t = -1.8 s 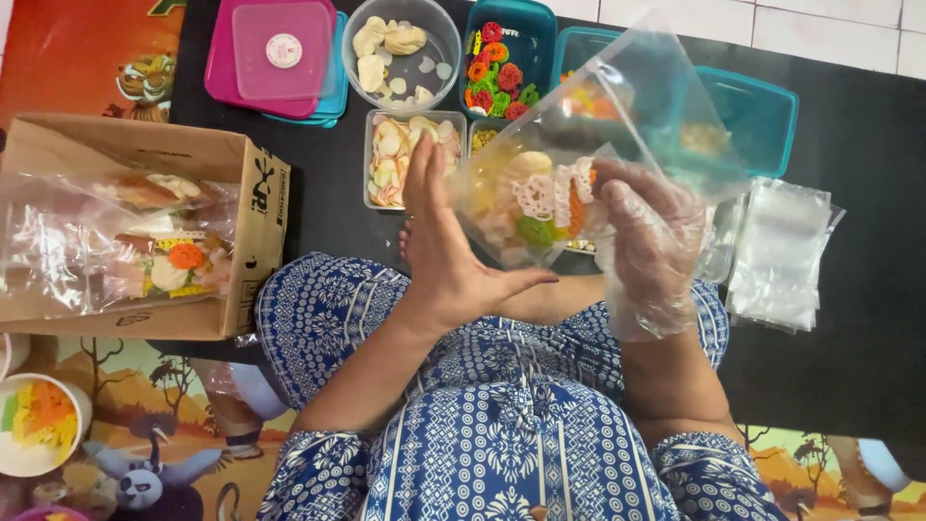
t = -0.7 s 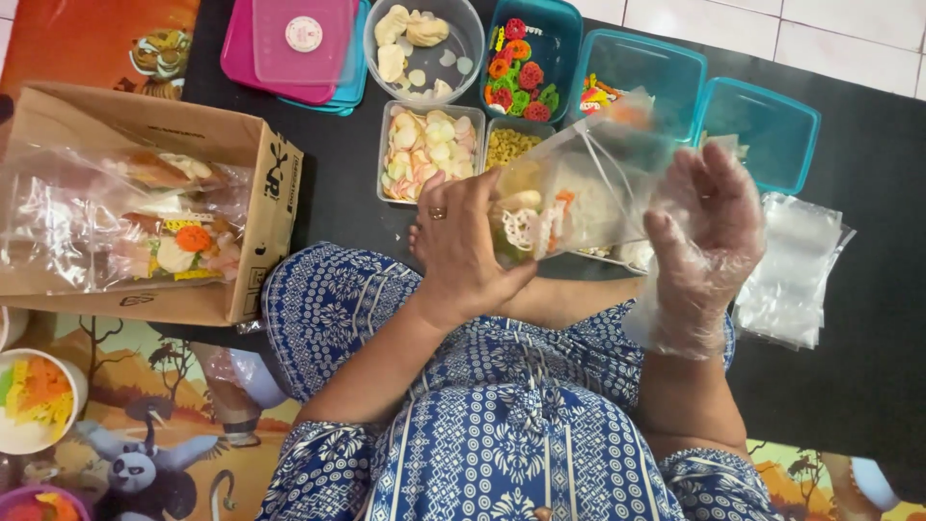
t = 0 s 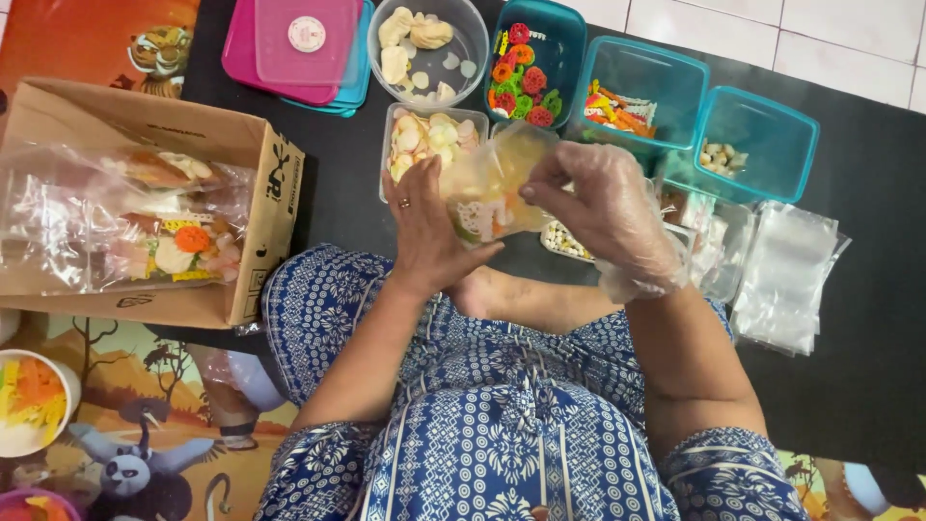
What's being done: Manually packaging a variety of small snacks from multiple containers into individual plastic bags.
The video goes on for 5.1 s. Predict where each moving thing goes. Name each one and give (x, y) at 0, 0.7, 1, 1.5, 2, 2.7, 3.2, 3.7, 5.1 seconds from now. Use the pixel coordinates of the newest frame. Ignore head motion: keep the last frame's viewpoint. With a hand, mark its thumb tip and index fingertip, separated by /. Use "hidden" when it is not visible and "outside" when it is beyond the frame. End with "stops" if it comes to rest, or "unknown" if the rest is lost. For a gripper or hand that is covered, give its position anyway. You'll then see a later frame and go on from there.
clear plastic bag of mixed colorful crackers: (492, 191) (395, 151) (398, 149) (396, 148) (388, 151) (413, 157) (412, 160) (411, 158) (428, 181)
left hand: (497, 236)/(439, 158) (404, 190)/(333, 133) (414, 182)/(345, 127) (413, 179)/(343, 127) (404, 179)/(332, 131) (433, 197)/(373, 139) (447, 195)/(376, 140) (451, 189)/(372, 143) (446, 221)/(383, 146)
right hand: (520, 193)/(527, 188) (440, 144)/(443, 133) (416, 138)/(425, 126) (447, 147)/(448, 142) (458, 141)/(458, 133) (448, 137)/(439, 122) (399, 135)/(396, 129) (393, 114)/(382, 111) (572, 236)/(576, 227)

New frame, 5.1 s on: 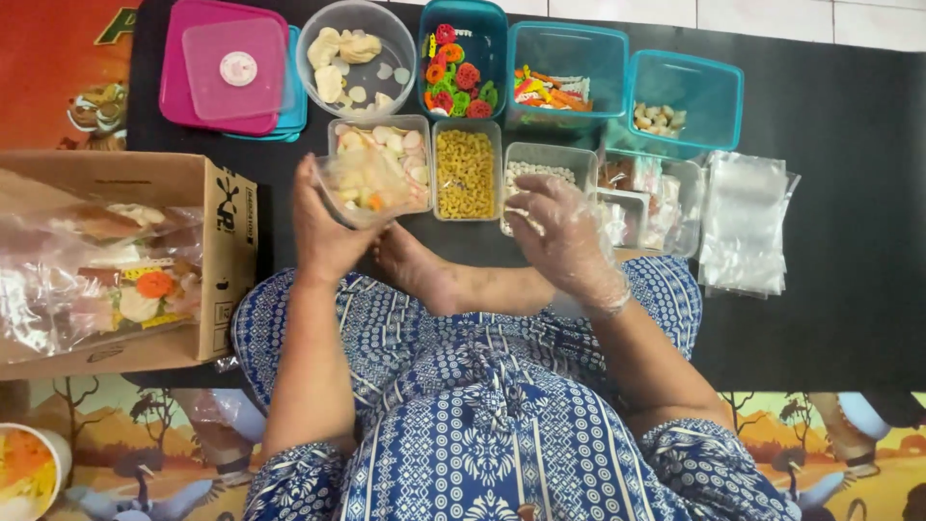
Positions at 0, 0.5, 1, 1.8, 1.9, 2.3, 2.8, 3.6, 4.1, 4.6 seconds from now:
clear plastic bag of mixed colorful crackers: (362, 185) (343, 204) (348, 224) (330, 236) stops
small empty clear plastic bag: hidden hidden hidden hidden hidden hidden hidden hidden (629, 193) (483, 231)
left hand: (392, 222)/(315, 160) (351, 239)/(312, 172) (361, 245)/(336, 164) (422, 253)/(394, 180) (479, 277)/(465, 218) (450, 223)/(473, 224) (454, 223)/(469, 224) (455, 225)/(467, 223) (479, 249)/(473, 228) (499, 248)/(486, 215)
right hand: (509, 214)/(511, 205) (669, 188)/(674, 181) (646, 198)/(648, 192) (649, 183)/(646, 200) (659, 178)/(654, 201) (673, 204)/(672, 201) (648, 222)/(660, 225) (660, 205)/(663, 207) (658, 180)/(643, 179) (494, 230)/(474, 224)

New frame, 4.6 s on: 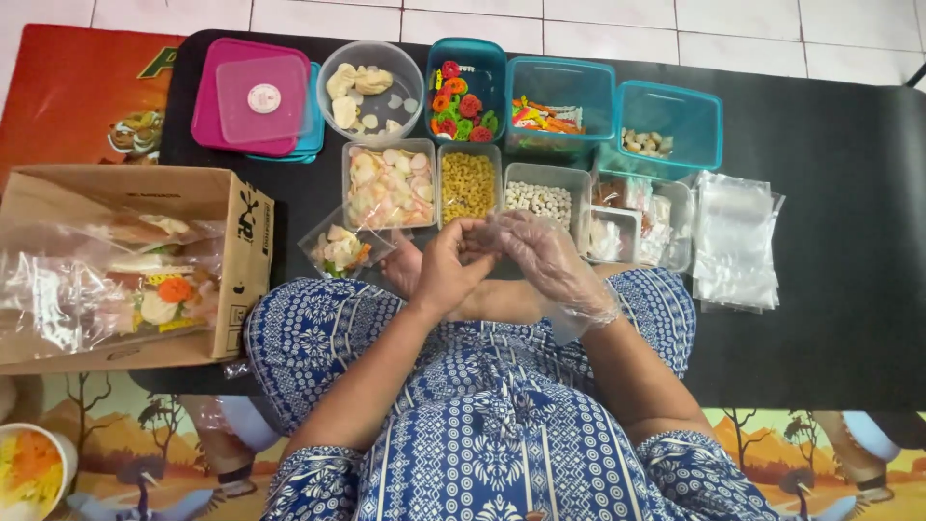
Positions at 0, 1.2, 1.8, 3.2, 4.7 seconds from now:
left hand: (501, 253)/(490, 223) (509, 241)/(491, 226) (484, 234)/(488, 230) (490, 239)/(487, 241) (497, 271)/(472, 219)
right hand: (497, 231)/(478, 227) (506, 228)/(509, 230) (485, 247)/(489, 234) (499, 232)/(503, 233) (483, 241)/(478, 230)

